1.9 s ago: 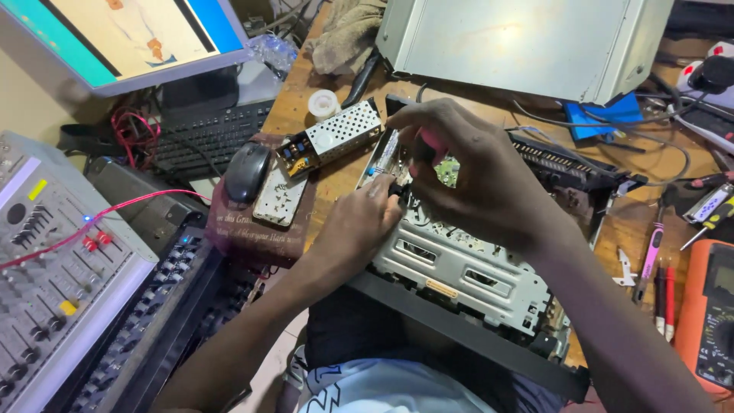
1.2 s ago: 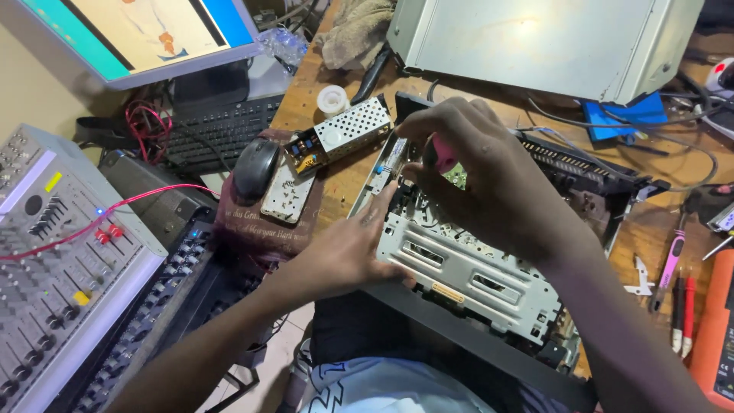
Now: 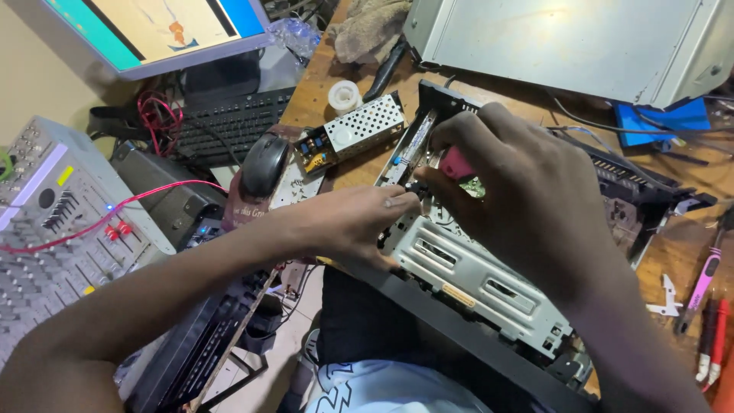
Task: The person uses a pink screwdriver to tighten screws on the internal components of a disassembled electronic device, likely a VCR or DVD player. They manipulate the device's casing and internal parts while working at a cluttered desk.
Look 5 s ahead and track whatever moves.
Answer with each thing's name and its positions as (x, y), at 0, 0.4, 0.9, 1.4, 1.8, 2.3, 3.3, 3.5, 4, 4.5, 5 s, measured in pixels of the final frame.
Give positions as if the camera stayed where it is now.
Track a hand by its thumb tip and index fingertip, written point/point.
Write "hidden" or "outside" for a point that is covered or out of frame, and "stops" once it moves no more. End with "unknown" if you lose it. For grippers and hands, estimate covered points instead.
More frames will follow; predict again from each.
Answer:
pink screwdriver: (454, 165) (456, 163) (477, 142) (642, 179) (660, 240) (461, 168) (444, 172) (446, 172) (447, 171) (442, 174) (449, 167)
open VCR chassis: (505, 252) (505, 252) (505, 252) (505, 252) (505, 252) (501, 241) (492, 239) (491, 240) (488, 237) (491, 237) (496, 236)
left hand: (393, 273)/(423, 210) (394, 267)/(418, 217) (421, 225)/(416, 168) (423, 193)/(402, 216) (422, 194)/(406, 214) (422, 192)/(410, 209) (415, 192)/(408, 188) (412, 193)/(408, 187) (416, 197)/(419, 173) stops
right hand: (425, 174)/(444, 151) (434, 184)/(432, 139) (464, 162)/(475, 110) (624, 190)/(671, 118) (669, 248)/(644, 246) (451, 185)/(444, 164) (437, 193)/(439, 175) (437, 187)/(447, 176) (440, 193)/(439, 178) (437, 191)/(440, 181) (433, 185)/(437, 182)

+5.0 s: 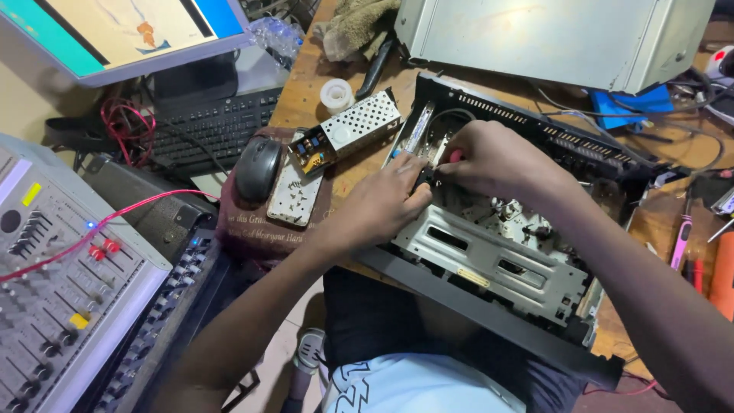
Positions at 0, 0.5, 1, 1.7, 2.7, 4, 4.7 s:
pink screwdriver: (454, 157) (453, 155) (452, 164) (452, 160) (462, 165) hidden (502, 231)
open VCR chassis: (508, 218) (510, 224) (509, 235) (510, 231) (517, 227) (502, 211) (504, 207)
left hand: (428, 185)/(428, 164) (427, 192)/(422, 173) (427, 193)/(426, 175) (427, 193)/(424, 171) (414, 247)/(414, 204) (366, 281)/(365, 256) (375, 282)/(368, 256)
right hand: (441, 175)/(442, 172) (433, 170)/(444, 176) (434, 175)/(438, 167) (433, 171)/(440, 171) (441, 191)/(444, 174) (443, 287)/(440, 215) (473, 236)/(468, 205)

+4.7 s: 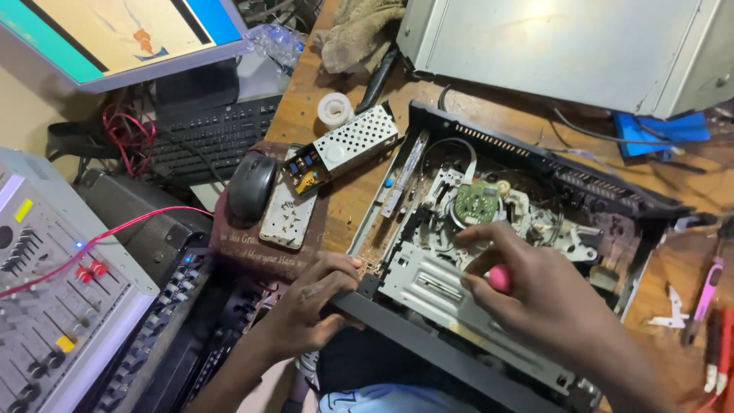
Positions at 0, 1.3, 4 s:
pink screwdriver: (498, 279) (630, 365) outside
open VCR chassis: (505, 247) (520, 261) (462, 291)
left hand: (362, 318)/(355, 293) (378, 265)/(379, 271) (330, 365)/(334, 329)
right hand: (465, 283)/(464, 245) (557, 346)/(562, 311) outside

